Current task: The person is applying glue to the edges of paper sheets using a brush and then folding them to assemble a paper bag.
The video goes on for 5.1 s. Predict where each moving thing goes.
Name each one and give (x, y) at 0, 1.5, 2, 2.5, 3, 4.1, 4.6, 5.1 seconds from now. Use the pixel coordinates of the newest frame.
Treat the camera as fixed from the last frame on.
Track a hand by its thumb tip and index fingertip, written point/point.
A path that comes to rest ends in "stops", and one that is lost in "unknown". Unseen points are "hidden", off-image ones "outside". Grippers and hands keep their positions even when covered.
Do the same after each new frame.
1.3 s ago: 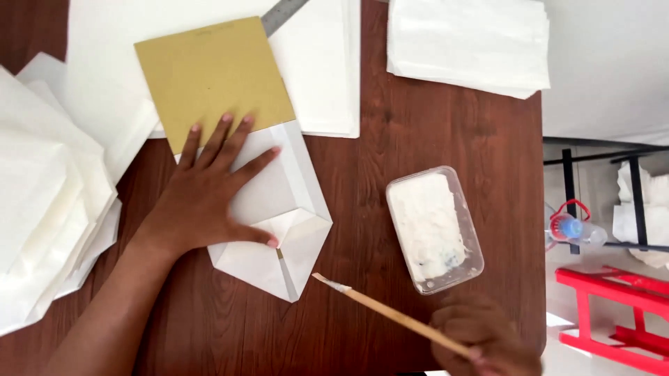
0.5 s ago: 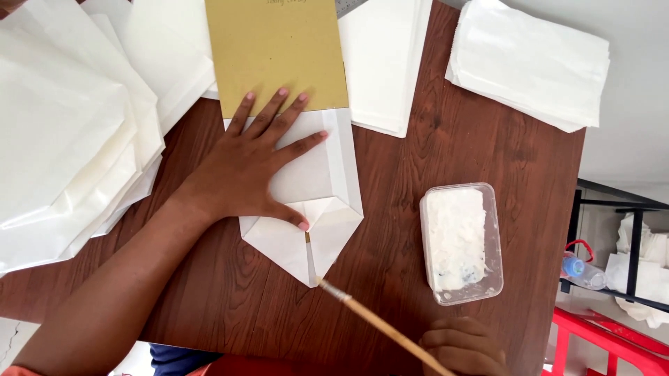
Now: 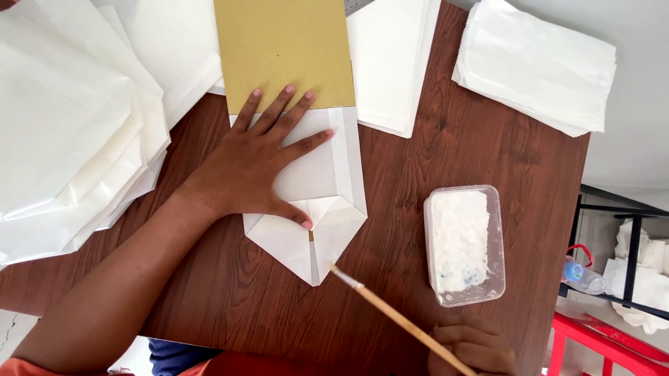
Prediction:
wooden glue brush: (403, 323) (395, 332) (388, 333) (402, 311) (409, 317) (460, 277) (489, 226) (462, 222)
folded white paper bag: (303, 192) (298, 196) (297, 196) (300, 197) (299, 196) (313, 187) (318, 194) (308, 192)
left hand: (313, 232)/(331, 129) (307, 234)/(326, 132) (307, 234)/(325, 132) (308, 234)/(326, 132) (308, 235)/(326, 132) (311, 230)/(335, 136) (314, 240)/(350, 161) (307, 233)/(335, 148)
right hand: (441, 351)/(441, 364) (434, 349)/(455, 356) (445, 366)/(459, 369) (463, 354)/(466, 363) (463, 351)/(434, 330) (514, 286)/(486, 277) (566, 213)/(534, 230) (537, 208)/(506, 238)

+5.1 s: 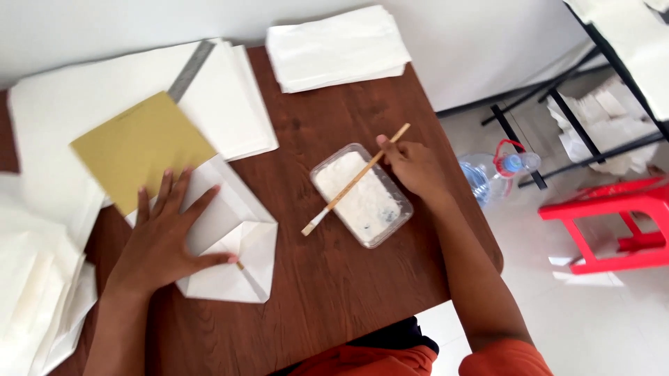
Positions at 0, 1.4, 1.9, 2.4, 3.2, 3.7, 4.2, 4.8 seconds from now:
folded white paper bag: (214, 230) (197, 240) (195, 253) (207, 256) (207, 250) stops
left hand: (235, 261)/(215, 187) (216, 262)/(199, 226) (201, 318)/(206, 318) (213, 328)/(219, 325) (222, 299)/(219, 306) (226, 286)/(219, 299) (230, 278)/(217, 300) (229, 281)/(214, 301)
right hand: (381, 134)/(387, 169) (257, 292)/(259, 295) (260, 323)/(254, 294) (255, 297)/(256, 293) (255, 283)/(258, 276) (254, 278)/(259, 274) (244, 277)/(251, 254) (254, 278)/(241, 260)

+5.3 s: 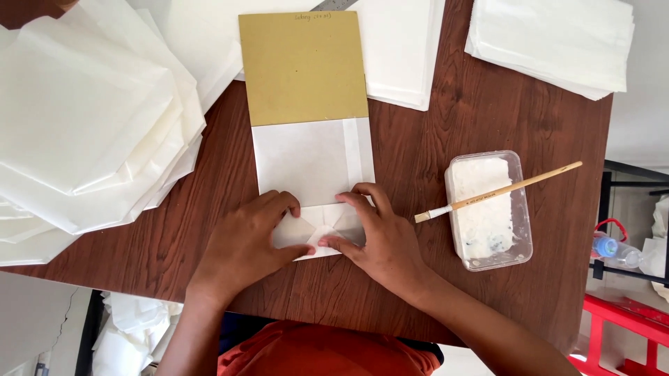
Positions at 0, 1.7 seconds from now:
folded white paper bag: (315, 186) (325, 196)
left hand: (306, 246)/(296, 220) (308, 285)/(311, 274)
right hand: (326, 236)/(341, 197) (352, 268)/(350, 223)

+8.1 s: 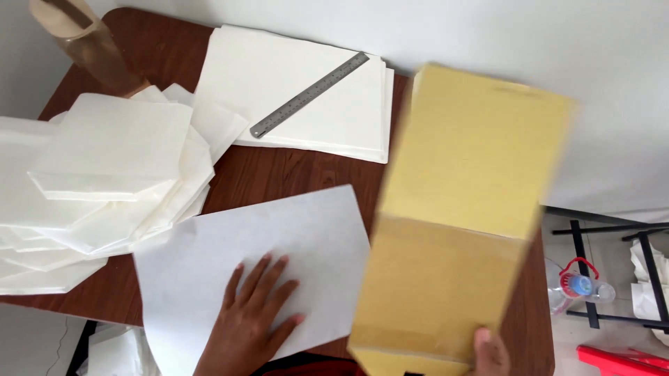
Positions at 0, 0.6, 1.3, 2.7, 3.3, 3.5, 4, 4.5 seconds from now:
yellow cardboard template: (455, 214) (337, 211) (314, 210) (332, 161) stops
white paper sheet: (251, 274) (255, 276) (259, 261) stops
left hand: (302, 313)/(296, 284) (271, 306)/(273, 269) (244, 281)/(258, 243) (252, 276)/(256, 243) (252, 275)/(257, 244) (252, 275)/(257, 244) (220, 324)/(166, 299) (240, 322)/(230, 305)
right hand: (471, 330)/(466, 321) (385, 282)/(368, 283) (327, 313)/(342, 276) (340, 313)/(342, 276) stops

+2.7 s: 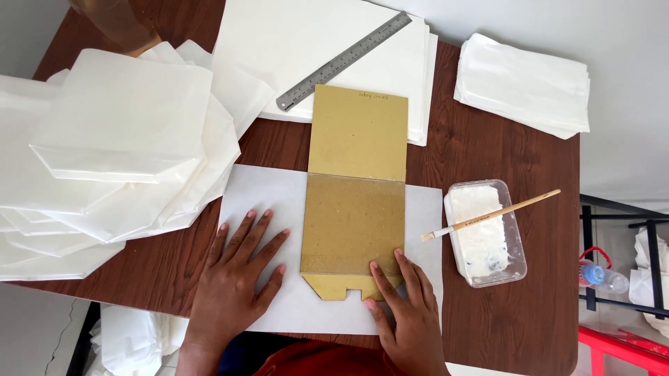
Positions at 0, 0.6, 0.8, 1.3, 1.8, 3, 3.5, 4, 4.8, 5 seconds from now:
white paper sheet: (293, 251) (293, 251) (293, 251) (293, 251) (293, 255) (368, 263) (372, 255) (369, 258) (354, 257) (359, 261)
left hand: (282, 264)/(287, 229) (282, 264)/(287, 230) (282, 263)/(287, 230) (245, 310)/(189, 284) (268, 310)/(258, 292) (357, 293)/(368, 240) (357, 285)/(371, 237) (358, 255)/(382, 217) (351, 236)/(378, 215) (352, 237)/(376, 204)
right hand: (370, 303)/(374, 265) (369, 303)/(374, 266) (369, 303)/(374, 266) (372, 303)/(371, 267) (369, 303)/(371, 267) (388, 305)/(388, 267) (391, 303)/(378, 270) (393, 305)/(380, 274) outside/(286, 323) outside/(283, 348)

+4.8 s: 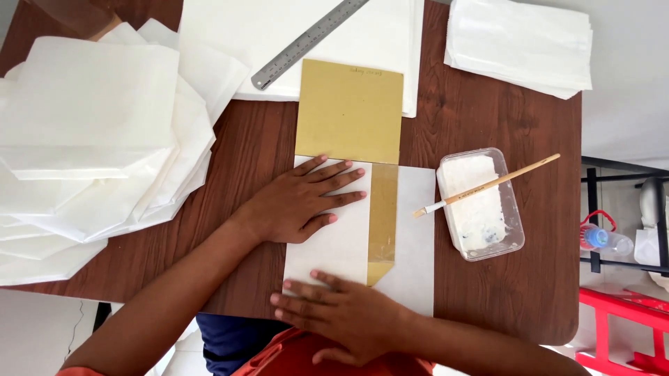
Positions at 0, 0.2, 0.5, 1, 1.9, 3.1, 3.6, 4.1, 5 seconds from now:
white paper sheet: (340, 240) (345, 244) (351, 234) (354, 234) (353, 239) (338, 238) (326, 241) (324, 243) (321, 244)
left hand: (338, 218)/(365, 195) (340, 219)/(363, 183) (339, 218)/(361, 180) (346, 247)/(364, 173) (342, 249)/(357, 176) (343, 208)/(348, 177) (354, 229)/(347, 168) (352, 230)/(348, 172) (350, 206)/(347, 164)
right hand: (312, 361)/(278, 310) (318, 375)/(276, 334) (309, 331)/(287, 280) (330, 354)/(292, 336) (380, 301)/(418, 255) (369, 311)/(363, 301) (390, 286)/(381, 254) (356, 231)/(356, 193) (355, 283)/(352, 239)

